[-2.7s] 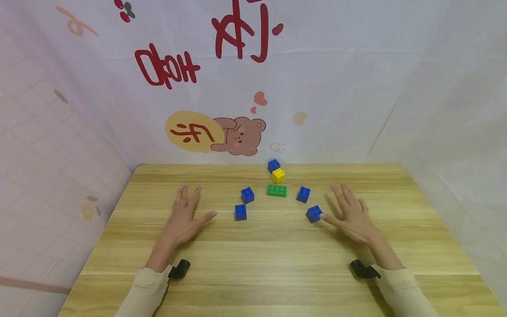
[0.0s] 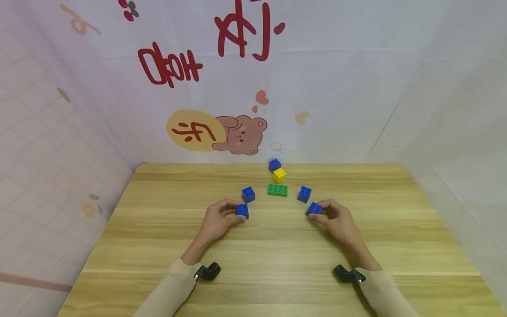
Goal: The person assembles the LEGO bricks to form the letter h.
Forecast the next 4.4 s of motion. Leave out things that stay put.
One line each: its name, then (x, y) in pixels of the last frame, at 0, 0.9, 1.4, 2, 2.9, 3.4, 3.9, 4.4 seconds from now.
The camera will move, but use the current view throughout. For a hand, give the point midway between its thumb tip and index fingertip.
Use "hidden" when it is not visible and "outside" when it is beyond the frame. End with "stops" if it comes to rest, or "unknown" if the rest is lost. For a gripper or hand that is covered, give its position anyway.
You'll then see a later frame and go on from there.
blue square brick: (242, 211) (251, 211) (258, 213) (264, 213) (274, 211) (277, 204) (281, 201) (285, 201)
blue square brick: (314, 210) (301, 212) (298, 211) (293, 212) (289, 211) (288, 210) (286, 211) (284, 213)
left hand: (243, 213) (250, 215) (258, 215) (263, 217) (275, 214) (278, 206) (283, 204) (286, 203)
right hand: (314, 213) (301, 216) (297, 215) (292, 217) (288, 213) (287, 212) stops

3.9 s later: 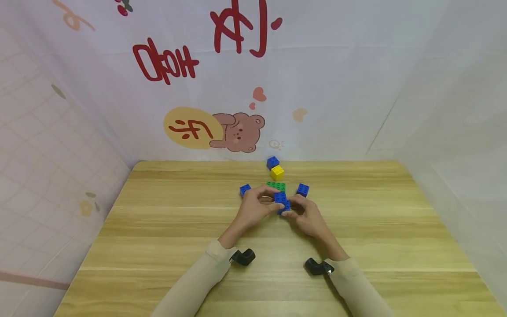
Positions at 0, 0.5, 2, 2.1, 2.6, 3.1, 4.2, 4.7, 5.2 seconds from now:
left hand: (282, 201) (285, 200) (287, 203) (286, 204) (283, 208) (269, 198) (249, 190) (251, 196) (253, 199)
right hand: (282, 209) (282, 210) (284, 210) (284, 211) (284, 210) (297, 200) (299, 190) (301, 194) (301, 198)

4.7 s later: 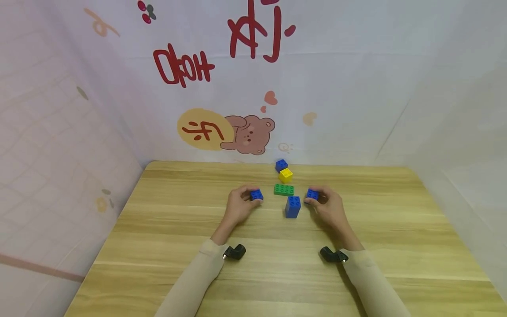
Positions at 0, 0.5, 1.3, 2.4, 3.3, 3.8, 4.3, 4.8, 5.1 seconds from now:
blue square brick: (257, 195) (259, 198) (264, 206) (272, 221) (273, 224) (272, 225) (270, 224) (273, 229) hidden
blue square brick: (312, 195) (313, 198) (310, 206) (302, 222) (289, 227) (286, 222) (278, 218) stops
left hand: (260, 196) (262, 199) (268, 208) (277, 224) stops
right hand: (310, 196) (310, 199) (307, 207) (299, 223) (285, 228) (281, 223) (273, 221) stops

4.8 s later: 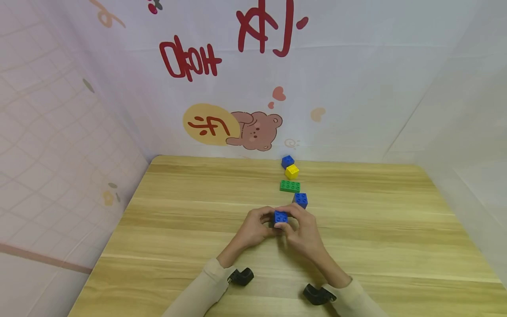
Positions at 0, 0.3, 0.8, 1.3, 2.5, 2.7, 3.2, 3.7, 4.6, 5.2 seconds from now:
blue square brick: (278, 228) hidden hidden hidden (280, 223) (280, 220) (281, 215) stops
blue square brick: (281, 217) (281, 217) (279, 218) (279, 219) (281, 213) (281, 210) (282, 206) stops
left hand: (283, 225) (283, 226) (281, 226) (281, 226) (283, 223) (283, 220) (284, 216) (284, 214) (287, 210) (285, 214)
right hand: (276, 219) (276, 219) (273, 220) (273, 221) (291, 198) (297, 191) (307, 183) (306, 184) (299, 186) (300, 191)

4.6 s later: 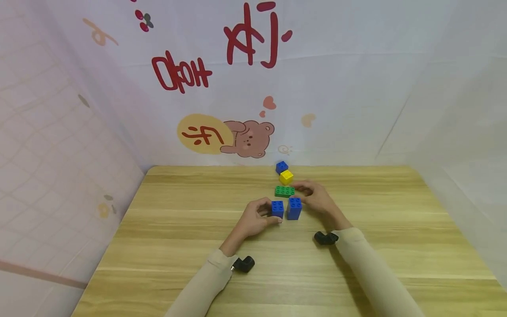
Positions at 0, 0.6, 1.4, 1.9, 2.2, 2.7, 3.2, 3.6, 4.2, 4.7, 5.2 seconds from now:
green rectangular brick: (284, 191) (286, 196) (291, 194) (297, 192) (296, 192) (288, 197) (282, 200) (281, 201) stops
left hand: (280, 217) (277, 221) (278, 218) (279, 218) (277, 219) (277, 218) (277, 216) (278, 210) stops
right hand: (292, 192) (293, 197) (299, 195) (306, 193) (304, 193) (297, 198) (292, 201) (289, 201) (288, 202) stops

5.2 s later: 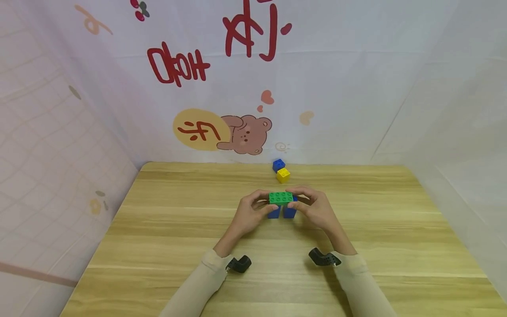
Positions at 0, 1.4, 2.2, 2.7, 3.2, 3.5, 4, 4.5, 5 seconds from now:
right hand: (288, 199) (281, 202) (287, 195) (293, 184) (290, 178) (287, 176) (283, 176) (287, 178) (288, 183)

